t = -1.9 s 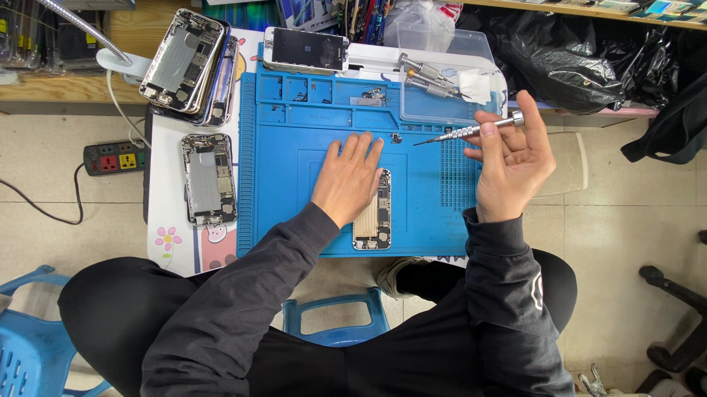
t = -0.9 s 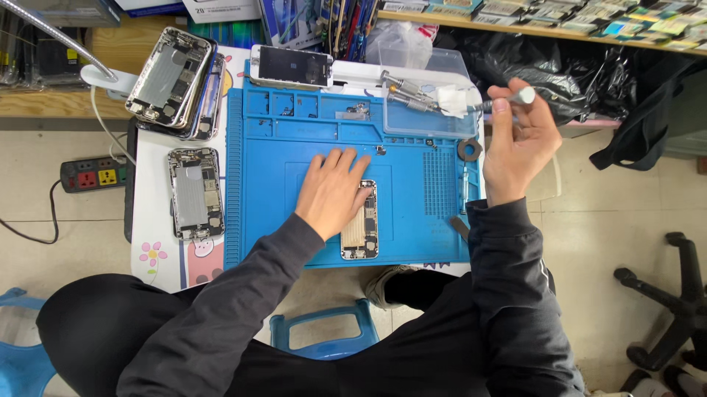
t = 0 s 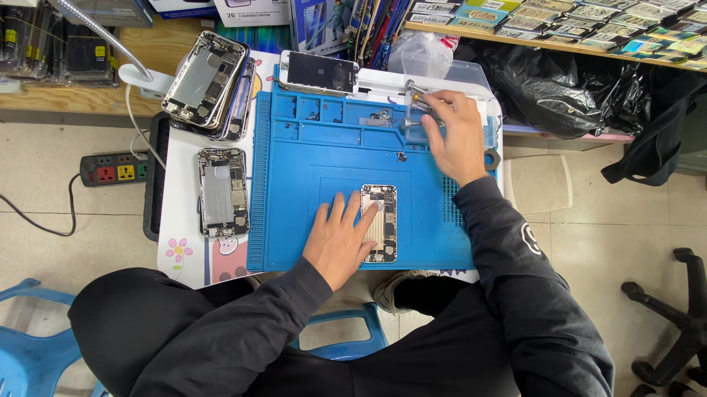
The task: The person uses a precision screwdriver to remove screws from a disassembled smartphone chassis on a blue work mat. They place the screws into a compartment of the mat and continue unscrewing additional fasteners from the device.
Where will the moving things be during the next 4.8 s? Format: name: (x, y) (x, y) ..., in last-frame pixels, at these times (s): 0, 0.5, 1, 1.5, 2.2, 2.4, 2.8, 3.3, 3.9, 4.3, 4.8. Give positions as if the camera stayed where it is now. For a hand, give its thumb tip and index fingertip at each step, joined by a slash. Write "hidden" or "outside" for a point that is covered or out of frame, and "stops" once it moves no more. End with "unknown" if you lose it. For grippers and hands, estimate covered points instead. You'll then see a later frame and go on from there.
silver precision screwdriver: (459, 124) (428, 128) stops
blue precision screwdriver: hidden hidden hidden (483, 197) (444, 171) (426, 170) (397, 178) (391, 180) (386, 181) (376, 183) (364, 183)
right hand: (427, 113)/(424, 99) (424, 119)/(428, 106) (453, 116)/(452, 112) (483, 191)/(492, 195) (444, 170)/(435, 163) (420, 170)/(424, 164) (404, 169)/(402, 174) (393, 174)/(394, 177) (386, 177)/(389, 180) (377, 177)/(383, 173) (374, 173)/(368, 168)

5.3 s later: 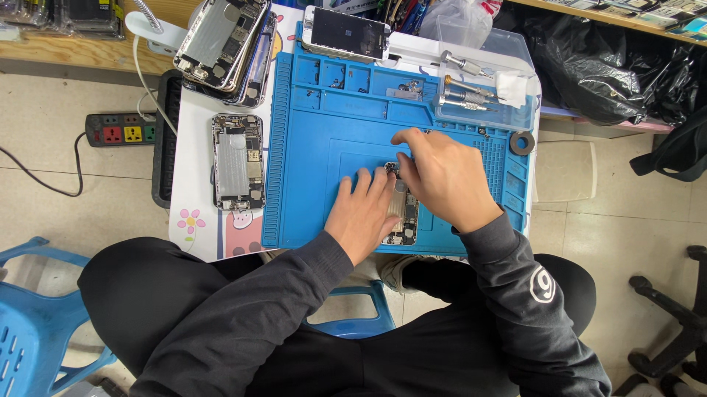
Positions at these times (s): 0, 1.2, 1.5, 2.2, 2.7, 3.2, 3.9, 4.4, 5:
right hand: (405, 152)/(397, 143) (400, 157)/(397, 153) (403, 157)/(401, 150) (405, 168)/(401, 159) (404, 168)/(403, 164) (406, 168)/(404, 159) (404, 164)/(404, 157) (404, 169)/(401, 158) (404, 161)/(406, 156)

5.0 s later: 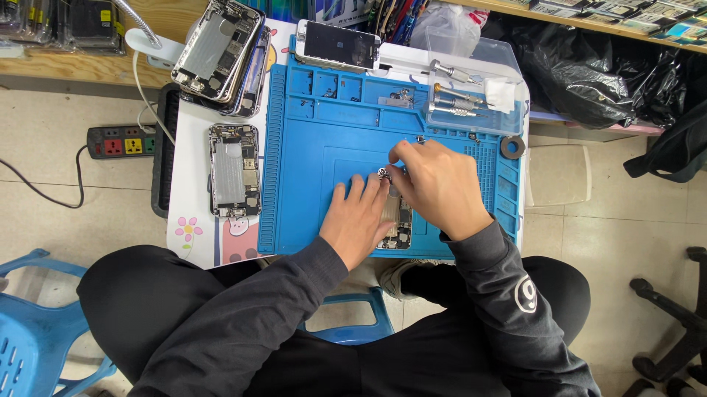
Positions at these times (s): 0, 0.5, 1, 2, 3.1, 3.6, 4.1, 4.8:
blue precision screwdriver: (394, 169) (404, 174) (410, 173) (439, 161) (434, 164) (431, 163) (444, 157) (438, 160)
left hand: (395, 223)/(384, 182) (394, 223)/(384, 181) (395, 222)/(385, 181) (380, 168)/(384, 167) (379, 170)/(380, 171) (376, 169)/(376, 171) (334, 154)/(337, 157) (334, 156)/(337, 159)
right hand: (394, 166)/(396, 162) (397, 176)/(399, 169) (404, 174)/(405, 167) (431, 155)/(443, 151) (425, 160)/(439, 154) (424, 159)/(435, 152) (434, 153)/(448, 147) (427, 155)/(439, 147)

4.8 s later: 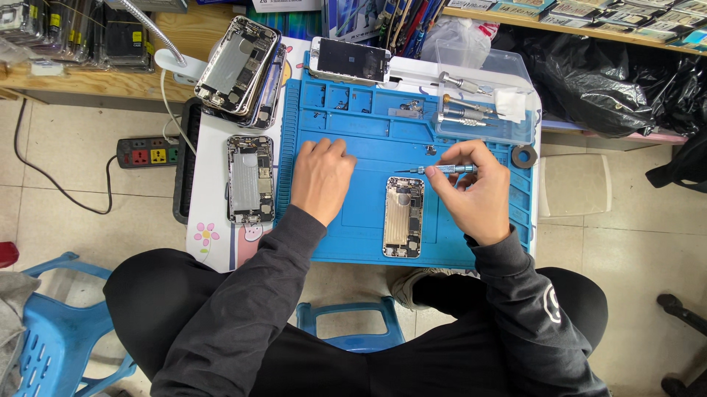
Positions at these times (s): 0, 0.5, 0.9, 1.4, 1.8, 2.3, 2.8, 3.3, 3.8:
blue precision screwdriver: (443, 169) (440, 170) (438, 171) (441, 171) (443, 172) (422, 178) stops
left hand: (343, 166)/(346, 168) (346, 162)/(347, 164) (350, 165)/(351, 167) (348, 168)/(347, 167) (371, 189)/(364, 183) (388, 208)/(388, 186) stops
right hand: (433, 164)/(445, 156) (430, 166)/(442, 158) (427, 166)/(439, 159) (424, 169)/(438, 167) (432, 158)/(436, 169) (407, 170)/(417, 178) (408, 171)/(416, 177) (409, 170)/(417, 176) (406, 169)/(418, 169)

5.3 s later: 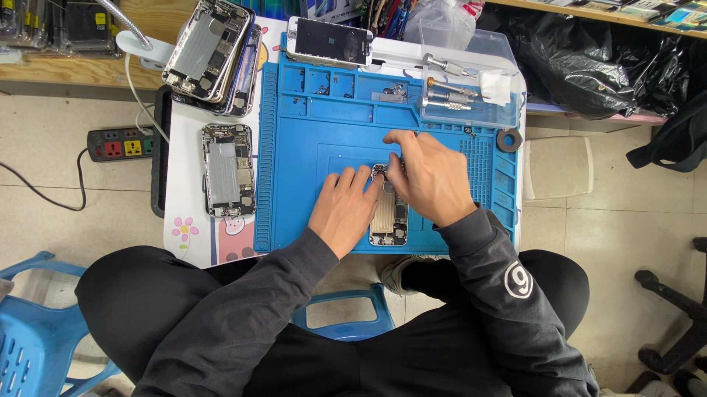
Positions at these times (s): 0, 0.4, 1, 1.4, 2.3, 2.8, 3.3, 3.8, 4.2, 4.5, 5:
blue precision screwdriver: (399, 162) (397, 163) (401, 162) (399, 165) (402, 163) (403, 164) (404, 161) (406, 162) (417, 157) (429, 150) (427, 151)
left hand: (377, 198)/(378, 178) (377, 199)/(377, 179) (378, 198)/(378, 178) (377, 199)/(378, 178) (379, 198)/(379, 178) (381, 197)/(379, 177) (379, 198)/(379, 178) (378, 199)/(380, 178) (377, 200)/(377, 181) (368, 173)/(371, 172) (371, 172)/(374, 173)
right hand: (394, 152)/(387, 142) (392, 154)/(385, 142) (397, 151)/(390, 147) (394, 154)/(386, 148) (396, 154)/(395, 149) (395, 158)/(391, 150) (392, 161)/(395, 149) (399, 165)/(397, 154) (406, 159)/(410, 143) (417, 149)/(432, 128) (412, 149)/(428, 130)

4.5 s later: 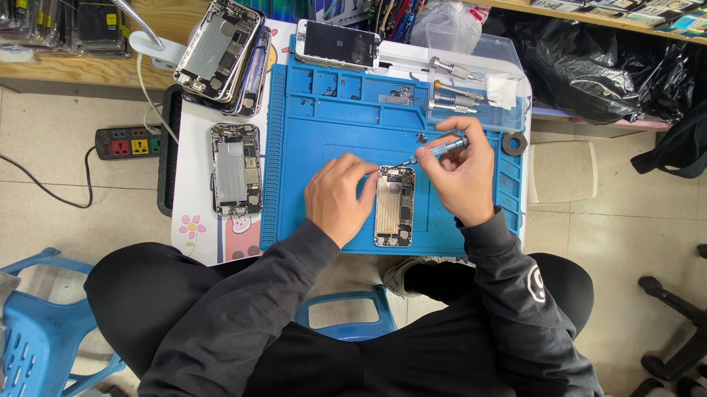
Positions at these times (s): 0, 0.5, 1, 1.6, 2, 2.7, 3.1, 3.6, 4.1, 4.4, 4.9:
left hand: (374, 173)/(377, 173) (378, 173)/(380, 174) (378, 172)/(377, 173) (378, 174)/(376, 175) (378, 176)/(378, 174) (377, 174)/(377, 177) (377, 176)/(377, 177) (376, 176)/(377, 177) (374, 173)/(376, 175) (355, 154)/(358, 156) (352, 156)/(357, 162)

